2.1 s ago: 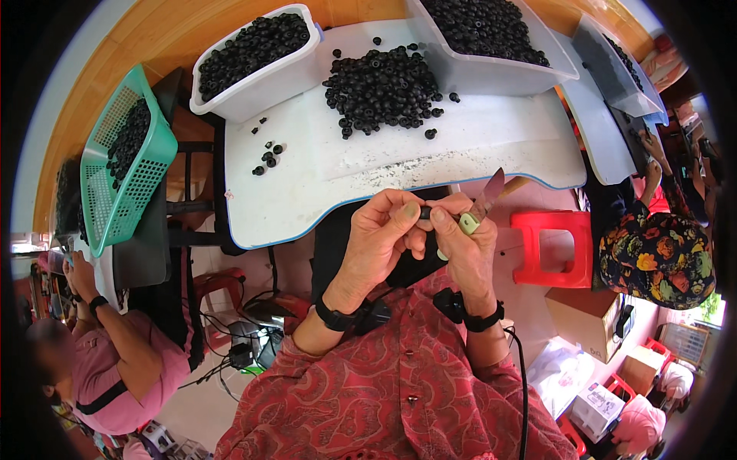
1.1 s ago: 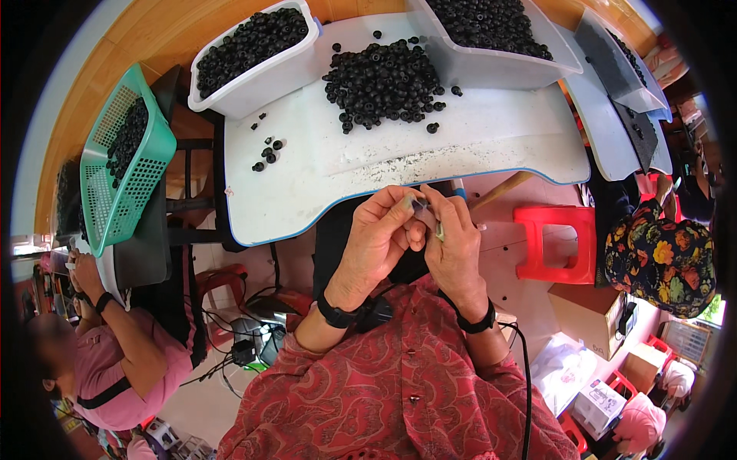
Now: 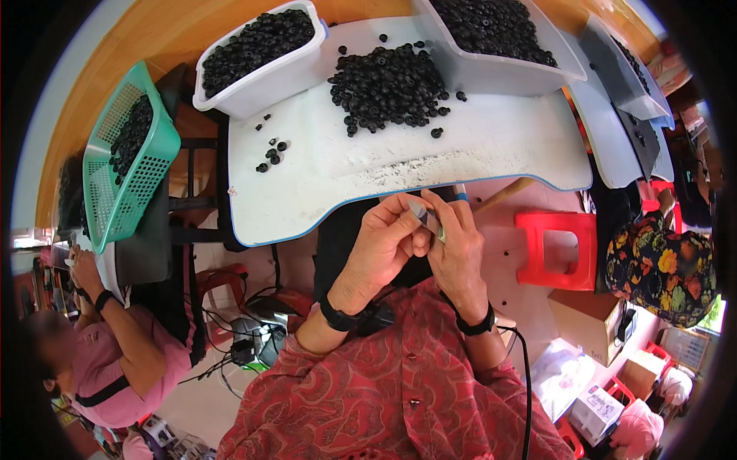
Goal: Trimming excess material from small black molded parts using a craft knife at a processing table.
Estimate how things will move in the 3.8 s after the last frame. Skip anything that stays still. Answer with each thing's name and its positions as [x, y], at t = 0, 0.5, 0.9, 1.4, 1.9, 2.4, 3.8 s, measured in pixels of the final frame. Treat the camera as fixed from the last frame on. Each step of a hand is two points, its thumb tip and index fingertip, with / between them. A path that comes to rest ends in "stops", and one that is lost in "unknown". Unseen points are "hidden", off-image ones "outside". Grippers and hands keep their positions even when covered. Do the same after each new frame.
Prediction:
craft knife with pale green handle: [435, 228] [439, 222] [443, 221] [457, 215] [467, 214] [497, 198] [456, 211]
small black molded part: [424, 217] [334, 135] hidden hidden hidden hidden hidden
small black molded part: [436, 132] [436, 132] [436, 132] [436, 132] [422, 125] [454, 179] [438, 188]
left hand: [415, 210]/[424, 208] [321, 126]/[329, 136] [261, 89]/[268, 90] [430, 140]/[426, 133] [443, 149]/[432, 137] [440, 178]/[448, 170] [423, 189]/[430, 183]
right hand: [438, 224]/[429, 194] [439, 222]/[432, 205] [438, 215]/[432, 200] [454, 210]/[450, 196] [463, 210]/[462, 194] [467, 190]/[464, 182] [446, 201]/[444, 182]

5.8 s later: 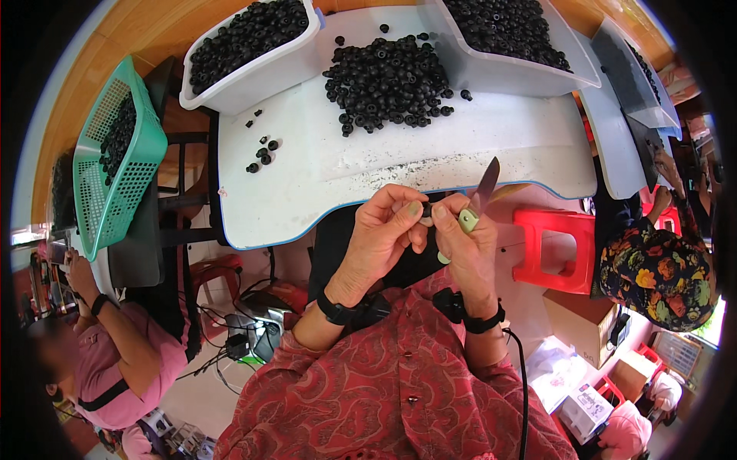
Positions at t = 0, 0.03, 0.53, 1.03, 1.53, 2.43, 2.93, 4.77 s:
craft knife with pale green handle: [474, 210] [475, 211] [473, 212] [471, 214] [452, 227] [428, 226] [473, 222] [458, 221]
right hand: [441, 208]/[435, 218] [441, 208]/[434, 219] [444, 205]/[438, 222] [439, 209]/[432, 220] [439, 213]/[438, 202] [425, 223]/[419, 193] [438, 215]/[434, 210] [429, 212]/[430, 198]

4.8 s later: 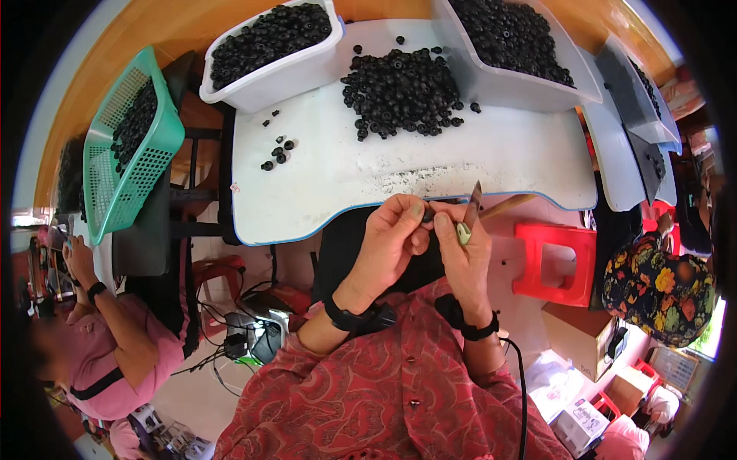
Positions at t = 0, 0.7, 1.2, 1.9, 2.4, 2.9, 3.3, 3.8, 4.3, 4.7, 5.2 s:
craft knife with pale green handle: [466, 225] [448, 223] [460, 222] [452, 226] [464, 216] [481, 220] [474, 225] [439, 233] [460, 228] [439, 237] [447, 234]
small black molded part: [428, 214] [385, 168] hidden hidden hidden hidden hidden hidden hidden hidden hidden
small black molded part: [362, 135] [362, 135] [362, 135] [364, 137] [411, 179] [436, 214] [437, 218] [436, 222] [440, 230] stops
left hand: [416, 204]/[424, 209] [373, 158]/[375, 165] [277, 87]/[284, 89] [370, 143]/[358, 136] [404, 181]/[406, 172] [422, 210]/[430, 204] [423, 212]/[432, 207] [421, 214]/[430, 207] [423, 221]/[431, 220] stops
right hand: [439, 216]/[440, 203] [425, 218]/[432, 226] [435, 217]/[441, 225] [431, 220]/[437, 228] [437, 212]/[437, 211] [449, 213]/[445, 215] [448, 219]/[444, 215] [443, 233]/[437, 205] [451, 227]/[449, 201] [444, 236]/[436, 206] [443, 234]/[436, 207]

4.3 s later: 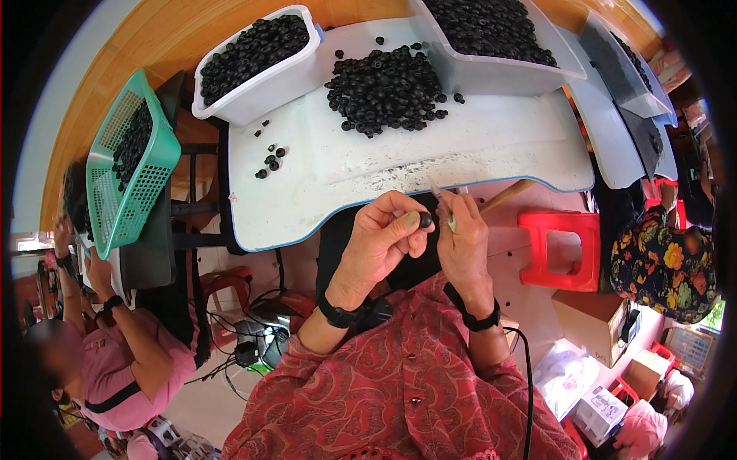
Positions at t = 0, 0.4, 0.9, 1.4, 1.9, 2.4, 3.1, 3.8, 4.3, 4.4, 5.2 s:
craft knife with pale green handle: [449, 217] [428, 228] [436, 224] [431, 229] [443, 220] [420, 229] [463, 213] [448, 209] [423, 205] [417, 197] [417, 185]
small black molded part: [424, 220] [419, 216] [422, 220] [418, 216] [415, 211] [404, 206] [410, 217] [260, 73] hidden hidden hidden
right hand: [441, 217]/[435, 191] [433, 227]/[422, 197] [433, 225]/[423, 198] [434, 227]/[424, 196] [431, 220]/[421, 200] [419, 229]/[405, 200] [425, 215]/[424, 219] [419, 212]/[420, 217] [421, 209]/[423, 201] [425, 207]/[428, 197] [431, 194]/[436, 191]

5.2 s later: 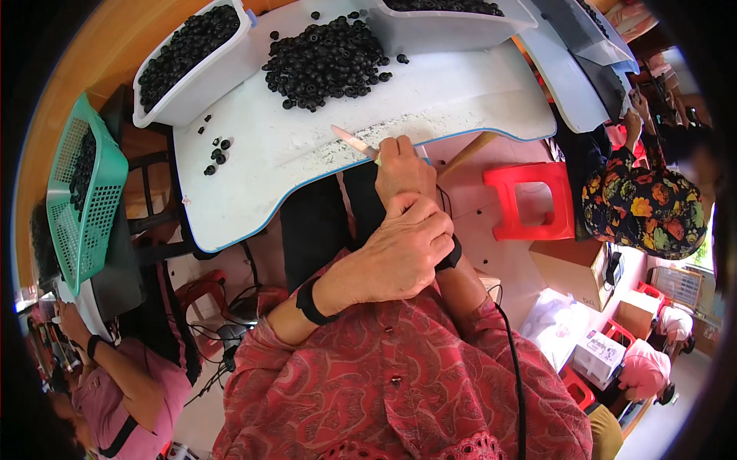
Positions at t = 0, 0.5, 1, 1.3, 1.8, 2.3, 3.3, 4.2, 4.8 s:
craft knife with pale green handle: [371, 153] [410, 120] [449, 101] [448, 99] [403, 106] [418, 109] [375, 125] [411, 136] [420, 156]
small black molded part: [288, 103] [288, 103] [288, 103] [288, 103] [288, 103] [288, 103] [288, 103] [295, 106] [358, 155]
left hand: [435, 265]/[444, 250] [436, 250]/[437, 231] [433, 211]/[424, 170] [451, 239]/[452, 214] [452, 248]/[453, 221] [444, 234]/[447, 208] [459, 244]/[449, 234] [296, 111]/[288, 102] [358, 167]/[354, 144]
right hand: [387, 160]/[392, 156] [387, 119]/[390, 121] [415, 94]/[410, 97] [412, 91]/[408, 93] [411, 99]/[411, 84] [405, 101]/[409, 91] [377, 128]/[381, 124] [393, 141]/[396, 141] [386, 154]/[383, 152]

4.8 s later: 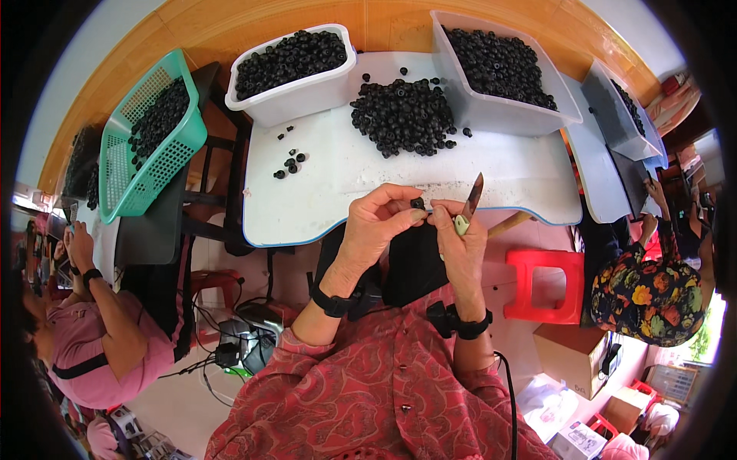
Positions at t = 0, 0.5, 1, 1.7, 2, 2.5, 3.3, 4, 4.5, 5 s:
craft knife with pale green handle: [465, 217] [466, 227] [479, 226] [465, 232] [450, 231] [435, 232] [455, 216] [422, 230] stops
small black molded part: [418, 204] [424, 216] [440, 227] [450, 213] [447, 213] [428, 214] [411, 214] [403, 215] stops
left hand: [415, 213]/[417, 194] [422, 227]/[420, 208] [433, 234]/[438, 215] [438, 213]/[446, 204] [434, 211]/[443, 204] [415, 214]/[422, 207] [400, 209]/[406, 211] [389, 211]/[398, 210] stops
right hand: [440, 210]/[437, 207] [433, 225]/[433, 222] [451, 221]/[445, 223] [458, 229]/[457, 207] [452, 232]/[448, 203] [434, 232]/[429, 202] [423, 210]/[419, 212] [420, 226]/[411, 203] stops

